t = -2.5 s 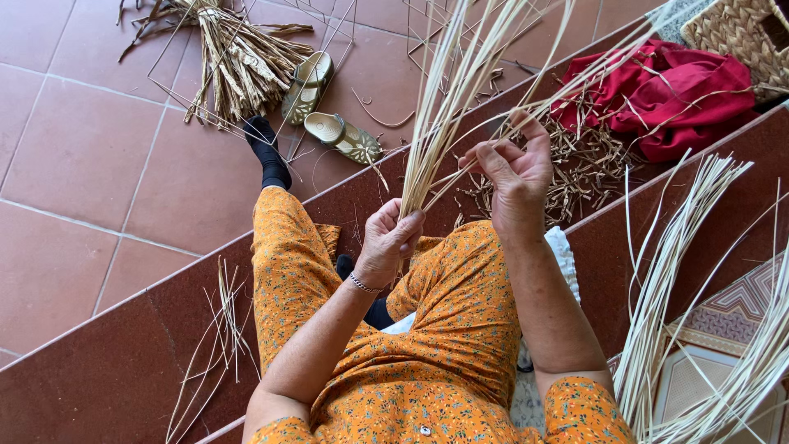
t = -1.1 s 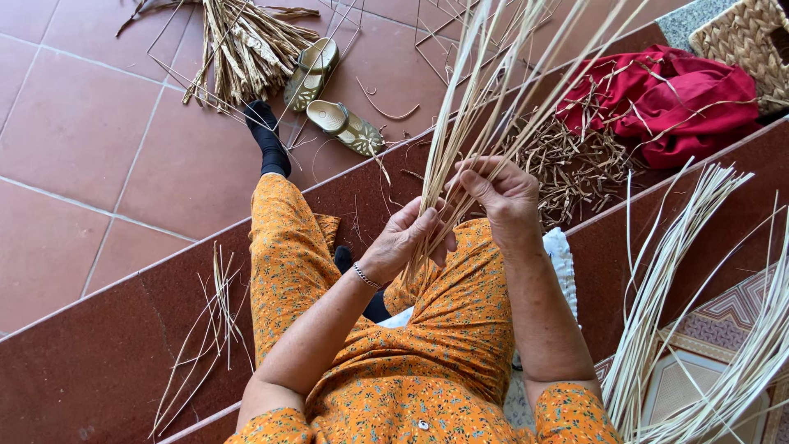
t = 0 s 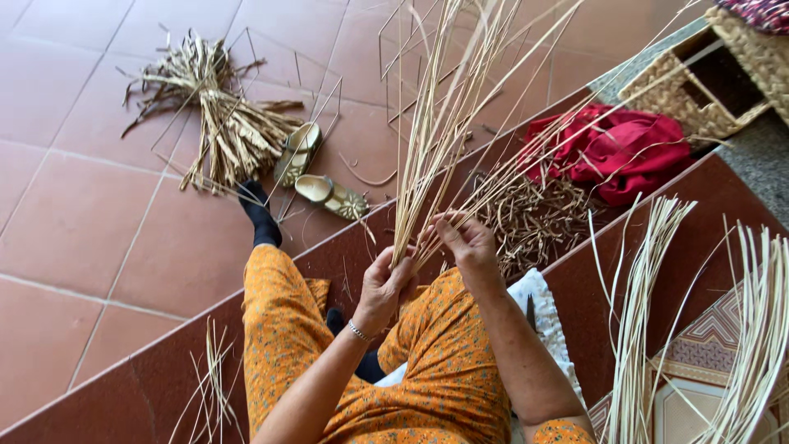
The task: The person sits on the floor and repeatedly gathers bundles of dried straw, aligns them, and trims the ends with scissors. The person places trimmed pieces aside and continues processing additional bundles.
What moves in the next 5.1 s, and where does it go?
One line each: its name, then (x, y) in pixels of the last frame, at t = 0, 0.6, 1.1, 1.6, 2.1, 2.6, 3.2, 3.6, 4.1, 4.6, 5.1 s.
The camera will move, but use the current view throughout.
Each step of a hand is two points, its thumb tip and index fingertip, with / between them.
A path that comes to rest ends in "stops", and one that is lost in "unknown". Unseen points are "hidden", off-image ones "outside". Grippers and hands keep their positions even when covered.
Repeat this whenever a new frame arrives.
bundle of pale straw: (441, 123) (485, 138) (498, 164) (510, 161) (516, 180) (491, 158) (353, 148) (345, 154) (384, 114) (475, 166) (475, 191)
left hand: (410, 261)/(417, 254) (420, 285)/(428, 277) (399, 275)/(411, 276) (360, 239)/(410, 249) (337, 236)/(373, 223) (423, 278)/(412, 235) (380, 207)/(397, 224) (396, 224)/(406, 218) (392, 246)/(405, 249) (375, 297)/(386, 318) (340, 321)/(352, 336)
right hand: (440, 224)/(434, 228) (437, 201)/(427, 179) (484, 147)/(469, 149) (489, 163)/(467, 166) (488, 182)/(462, 188) (449, 185)/(429, 195) (446, 221)/(395, 211) (450, 224)/(397, 214) (423, 219)/(381, 221) (432, 199)/(424, 190) (480, 172)/(463, 181)

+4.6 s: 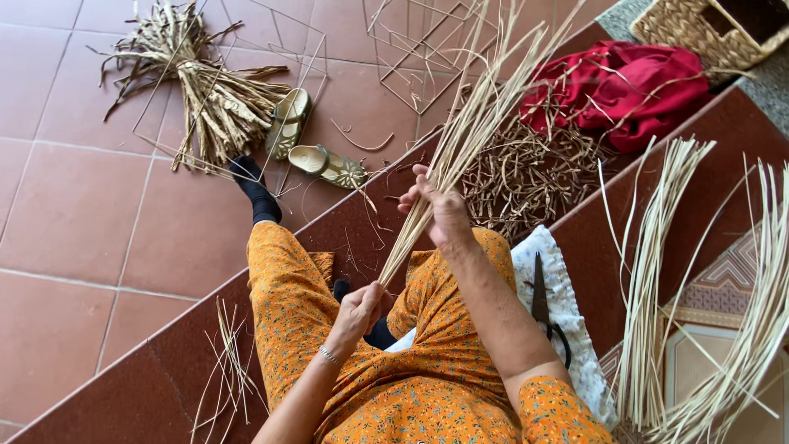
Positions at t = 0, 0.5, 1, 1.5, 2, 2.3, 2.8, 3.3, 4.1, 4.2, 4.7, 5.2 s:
bundle of pale straw: (466, 136) (469, 163) (443, 126) (431, 99) (429, 100) (433, 106) (420, 97) (422, 171) (439, 136) (439, 132) (413, 136) (427, 150)
single straw strand: hidden hidden hidden hidden hidden (671, 248) (747, 223) (494, 181) (459, 183) (462, 175) (466, 189) hidden
left hand: (375, 284)/(389, 304) (343, 311)/(357, 325) (355, 280)/(361, 300) (382, 247)/(381, 257) (378, 250)/(377, 258) (382, 247)/(380, 259) (391, 243)/(395, 250) (410, 240)/(421, 248) (379, 281)/(383, 291) (374, 283)/(377, 293) (353, 284)/(356, 296) (352, 291)/(353, 304)
right hand: (422, 178)/(413, 169) (472, 141)/(454, 154) (497, 143)/(475, 130) (585, 250)/(595, 252) (625, 254)/(639, 256) (637, 254)/(636, 258) (776, 199)/(767, 206) (507, 156)/(506, 167) (453, 176)/(449, 173) (450, 176)/(445, 175) (436, 194)/(442, 201) (418, 189)/(419, 196)

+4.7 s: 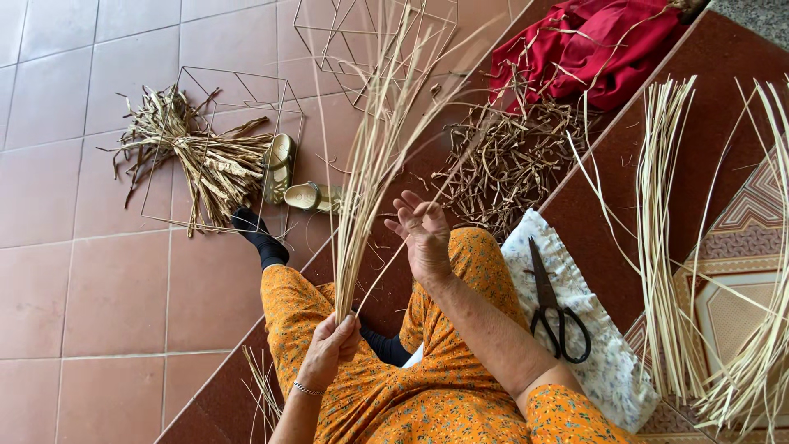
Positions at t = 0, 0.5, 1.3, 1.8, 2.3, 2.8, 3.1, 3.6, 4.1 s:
bundle of pale straw: (372, 160) (387, 172) (419, 186) (419, 196) (342, 196) (338, 206) (346, 205) (378, 170) (370, 156)
left hand: (349, 318)/(355, 328) (350, 325)/(355, 337) (342, 356)/(343, 372) (320, 381)/(320, 394) (327, 322)/(331, 325) (339, 291)/(349, 284) (344, 295)/(353, 288) (352, 295)/(362, 292) (364, 299)/(368, 297)
right hand: (403, 213)/(412, 219) (386, 212)/(391, 218) (398, 194)/(412, 201) (415, 170)/(424, 179) (438, 156)/(430, 148) (366, 202)/(360, 209) (367, 201)/(362, 208) (380, 206)/(383, 212) (383, 215)/(365, 210)

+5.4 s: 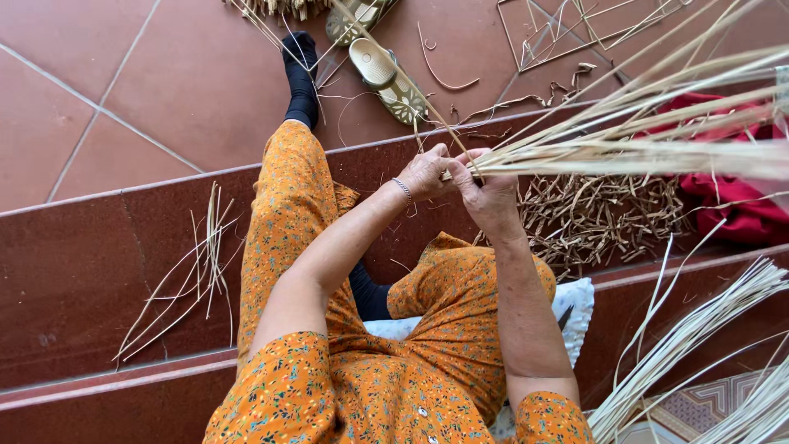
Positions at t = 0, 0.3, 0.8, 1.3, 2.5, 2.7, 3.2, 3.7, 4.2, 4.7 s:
bundle of pale straw: (641, 138) (632, 175) (619, 105) (617, 71) (523, 26) (524, 26) (532, 46) (564, 49) (597, 20) (569, 60)
left hand: (460, 186)/(461, 169) (456, 181)/(457, 168) (467, 193)/(460, 189) (488, 159)/(483, 175) (506, 127)/(518, 150) (506, 129)/(515, 156) (487, 144)/(487, 162) (496, 158)/(492, 174) (465, 177)/(455, 195) (434, 197)/(425, 214)
right hand: (451, 165)/(458, 165) (451, 170)/(454, 167) (525, 125)/(515, 139) (612, 87)/(593, 101) (559, 167)/(517, 147) (557, 161)/(519, 143) (655, 103)/(642, 90) (655, 73)/(634, 60) (610, 108)/(600, 102) (553, 119)/(546, 114)

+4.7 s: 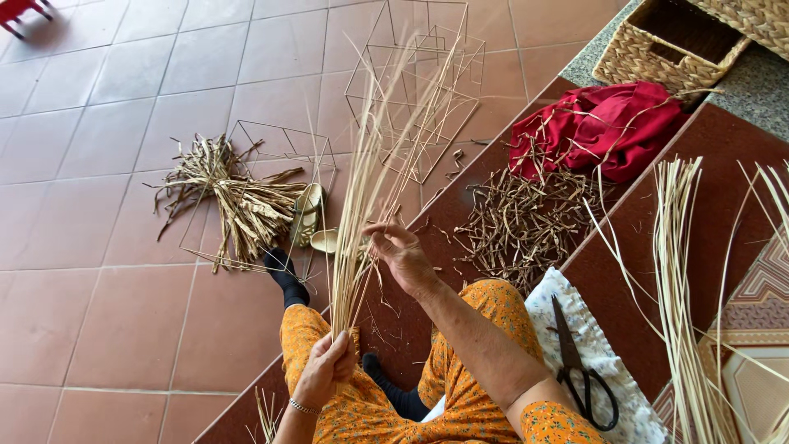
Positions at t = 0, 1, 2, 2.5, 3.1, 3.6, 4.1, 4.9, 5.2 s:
bundle of pale straw: (367, 191) (398, 202) (419, 216) (417, 231) (414, 241) (412, 242) (408, 252) (360, 299) (365, 296)
left hand: (343, 334)/(344, 351) (350, 360)/(352, 378) (337, 386)/(335, 403) (314, 408)/(309, 424) (317, 422)/(315, 436) (301, 427)/(301, 436) (293, 431)/(301, 437) (343, 328)/(327, 293) (374, 297)/(378, 288)
right hand: (379, 235)/(372, 235) (367, 260)/(361, 255) (396, 236)/(393, 233) (424, 208)/(421, 207) (428, 207)/(424, 205) (429, 204)/(422, 197) (424, 212)/(415, 197) (386, 271)/(363, 259) (402, 269)/(376, 267)

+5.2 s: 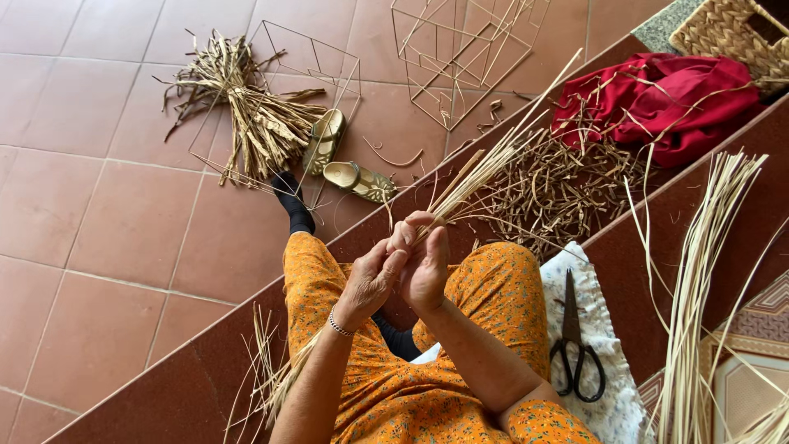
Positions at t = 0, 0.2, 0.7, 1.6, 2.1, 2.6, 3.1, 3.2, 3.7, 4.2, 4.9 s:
black scissors: (572, 333) (572, 333) (572, 333) (572, 333) (572, 333) (572, 333) (572, 333) (548, 323) (544, 323) (550, 335) (514, 325)
left hand: (403, 253)/(406, 244) (402, 257)/(404, 237) (397, 253)/(406, 248) (395, 251)/(401, 252) (395, 250)/(405, 257) (394, 250)/(397, 267) (393, 253)/(393, 271) (394, 254)/(393, 271) (395, 258)/(394, 273) (394, 258)/(391, 272) (398, 264)/(400, 274)
right hand: (442, 229)/(414, 222) (429, 227)/(409, 229) (426, 230)/(407, 233) (435, 231)/(418, 230) (432, 223)/(423, 236) (431, 235)/(436, 247) (527, 313)/(530, 317) (545, 340)/(557, 335) (534, 360)/(561, 334) (541, 356)/(559, 336) (497, 349)/(518, 310)

